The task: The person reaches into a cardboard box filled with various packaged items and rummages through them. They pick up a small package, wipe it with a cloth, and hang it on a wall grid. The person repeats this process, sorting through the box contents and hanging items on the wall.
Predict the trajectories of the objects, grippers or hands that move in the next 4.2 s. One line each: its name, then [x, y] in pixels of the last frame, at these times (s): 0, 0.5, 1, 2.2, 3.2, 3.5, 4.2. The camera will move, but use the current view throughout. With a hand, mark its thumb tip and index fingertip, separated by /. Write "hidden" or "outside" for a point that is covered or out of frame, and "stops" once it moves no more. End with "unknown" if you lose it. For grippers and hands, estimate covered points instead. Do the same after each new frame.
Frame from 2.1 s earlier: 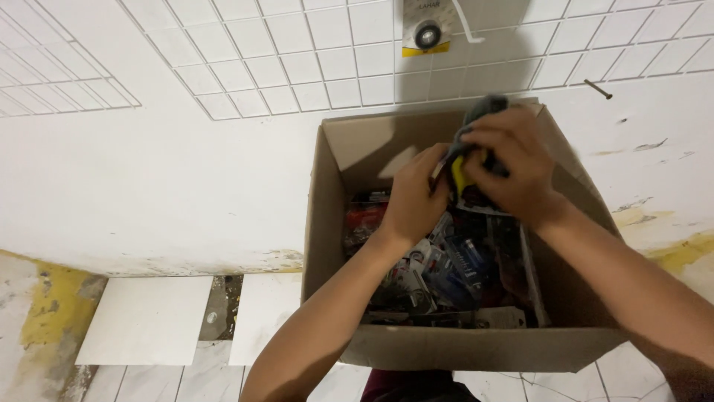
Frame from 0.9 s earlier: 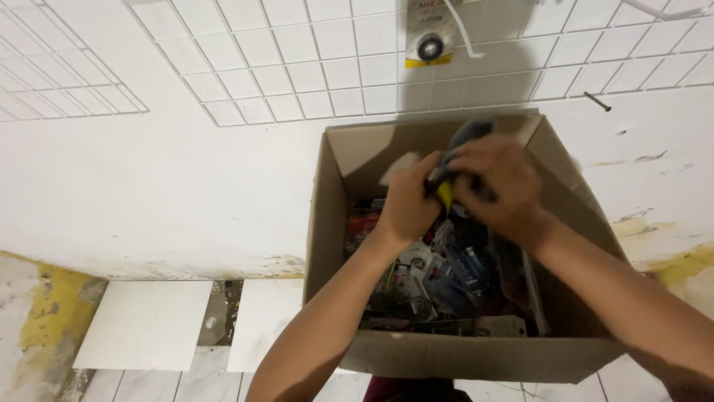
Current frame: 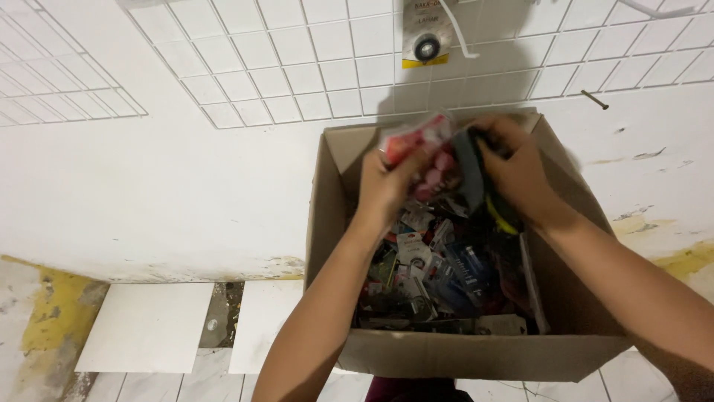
gray and yellow cloth: [480, 181] [476, 184] [472, 189] [476, 186] [469, 188] [458, 196] [458, 189]
clear blister pack with red card and pink discs: [422, 156] [420, 166] [419, 168] [412, 175] [406, 157] [394, 153] [409, 128]
left hand: [437, 138]/[439, 147] [434, 155]/[430, 159] [431, 154]/[422, 163] [382, 131]/[393, 143] [389, 127]/[390, 131] [371, 127]/[369, 131] [383, 117]/[393, 121]
right hand: [467, 144]/[468, 144] [470, 146]/[465, 153] [459, 148]/[452, 163] [461, 160]/[448, 157] [467, 155]/[457, 148] [456, 167]/[444, 163] [468, 150]/[460, 146]

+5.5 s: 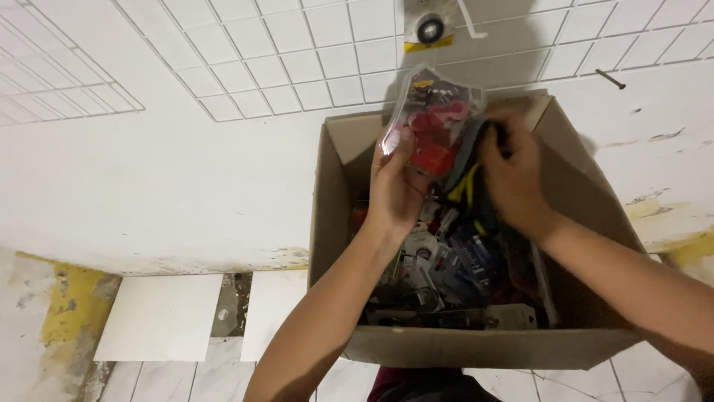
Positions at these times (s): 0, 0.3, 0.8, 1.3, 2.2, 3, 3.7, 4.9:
gray and yellow cloth: [474, 173] [486, 140] [452, 163] [477, 140] [477, 151] [435, 184] [445, 204] [453, 198]
clear blister pack with red card and pink discs: [433, 121] [442, 126] [439, 121] [452, 139] [422, 145] [435, 143] [445, 154] [427, 148]
left hand: [404, 130]/[404, 125] [411, 135]/[421, 117] [405, 137]/[415, 118] [430, 138]/[456, 126] [399, 127]/[391, 139] [400, 114]/[431, 126] [413, 118]/[445, 138] [386, 115]/[418, 121]
right hand: [494, 132]/[481, 126] [499, 135]/[504, 115] [437, 187]/[427, 170] [492, 135]/[475, 95] [471, 165]/[470, 111] [434, 193]/[422, 165] [446, 242]/[422, 193] [452, 226]/[435, 175]

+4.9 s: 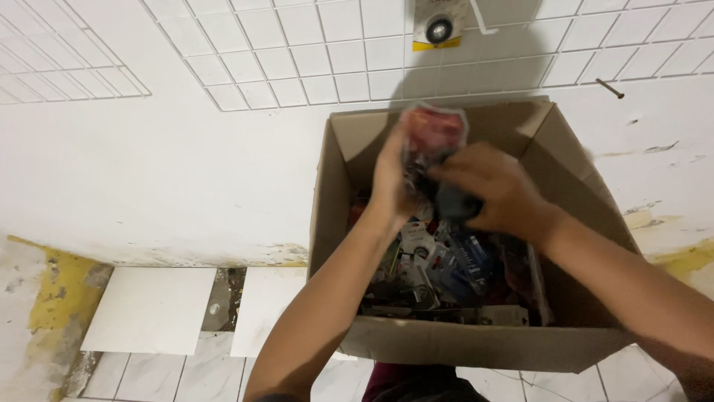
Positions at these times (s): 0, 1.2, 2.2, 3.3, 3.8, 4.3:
gray and yellow cloth: [454, 195] [456, 178] [441, 215] [476, 158] [481, 158] [470, 166]
clear blister pack with red card and pink discs: [431, 145] [456, 134] [452, 151] stops
left hand: [393, 110]/[423, 119] [445, 113]/[459, 112] [422, 115]/[442, 130] [434, 110]/[434, 116] [438, 108]/[439, 103] [437, 129]/[468, 123]
right hand: [452, 222]/[438, 172] [464, 208]/[449, 142] [430, 232]/[418, 192] [460, 145]/[471, 132] [461, 145]/[474, 138] [460, 156]/[466, 150]

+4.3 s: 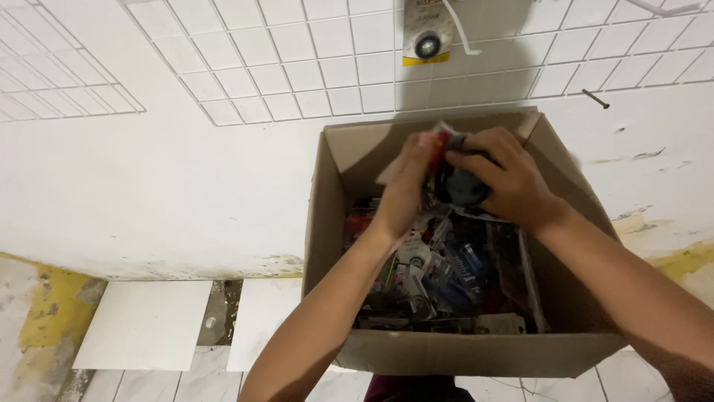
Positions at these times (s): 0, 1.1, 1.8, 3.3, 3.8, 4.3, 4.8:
gray and yellow cloth: [461, 175] [450, 198] [444, 214] [448, 191] [471, 170] [471, 174] [452, 186]
left hand: [427, 140]/[457, 134] [404, 120]/[411, 115] [432, 124]/[429, 125] [422, 133]/[430, 127] [427, 133]/[428, 115] [423, 126]/[424, 110] [440, 138]/[431, 130]
right hand: [451, 166]/[457, 159] [450, 212]/[440, 186] [461, 247]/[428, 215] [443, 212]/[434, 170] [452, 169]/[458, 144] [456, 179]/[455, 146] [440, 174]/[442, 160]

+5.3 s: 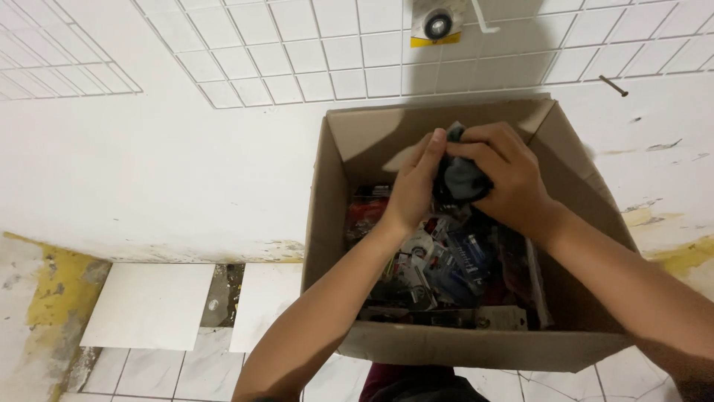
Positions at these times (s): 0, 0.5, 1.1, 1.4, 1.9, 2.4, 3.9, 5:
gray and yellow cloth: [463, 174] [486, 145] [487, 158] [496, 148] [495, 150] [483, 152] [459, 166] [440, 190]
clear blister pack with red card and pink discs: [445, 150] [442, 156] [452, 186] [446, 158] [445, 158] [431, 147] [430, 158] [439, 149]
left hand: [449, 125]/[441, 123] [443, 113]/[457, 118] [475, 146]/[470, 155] [437, 115]/[442, 170] [464, 147]/[450, 137] [444, 134]/[442, 130] [412, 100]/[429, 100] [397, 122]/[450, 127]
right hand: [445, 159]/[446, 146] [478, 144]/[475, 117] [476, 144]/[477, 118] [483, 134]/[488, 107] [480, 138]/[483, 116] [469, 136]/[482, 112] [456, 158]/[441, 139] [426, 219]/[421, 182]

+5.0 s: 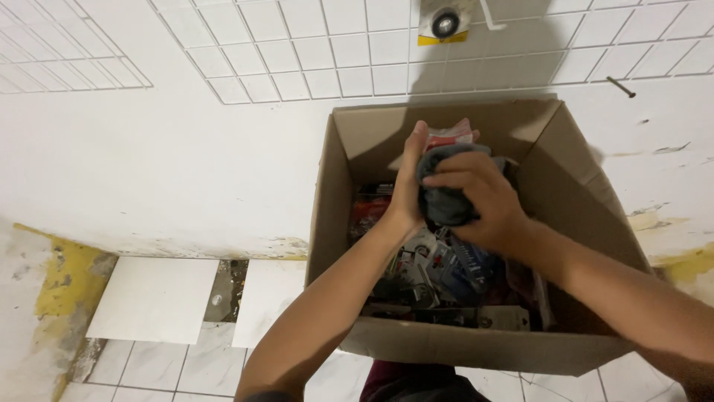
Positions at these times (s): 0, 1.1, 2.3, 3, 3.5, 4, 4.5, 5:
gray and yellow cloth: [448, 188] [479, 163] [495, 151] [492, 159] [467, 169] [458, 168] [442, 201] [455, 192]
clear blister pack with red card and pink discs: [448, 145] [453, 166] [451, 169] [436, 149] [415, 146] [417, 144] [422, 132] [431, 141]
left hand: [407, 117]/[460, 123] [452, 129]/[455, 123] [456, 120]/[470, 135] [415, 103]/[435, 136] [380, 102]/[395, 121] [378, 113]/[400, 129] [367, 115]/[409, 108] [387, 130]/[397, 96]
right hand: [433, 216]/[429, 179] [455, 176]/[468, 144] [482, 138]/[486, 123] [464, 164]/[482, 138] [449, 175]/[452, 152] [438, 194]/[444, 156] [428, 215]/[426, 188] [434, 211]/[418, 192]

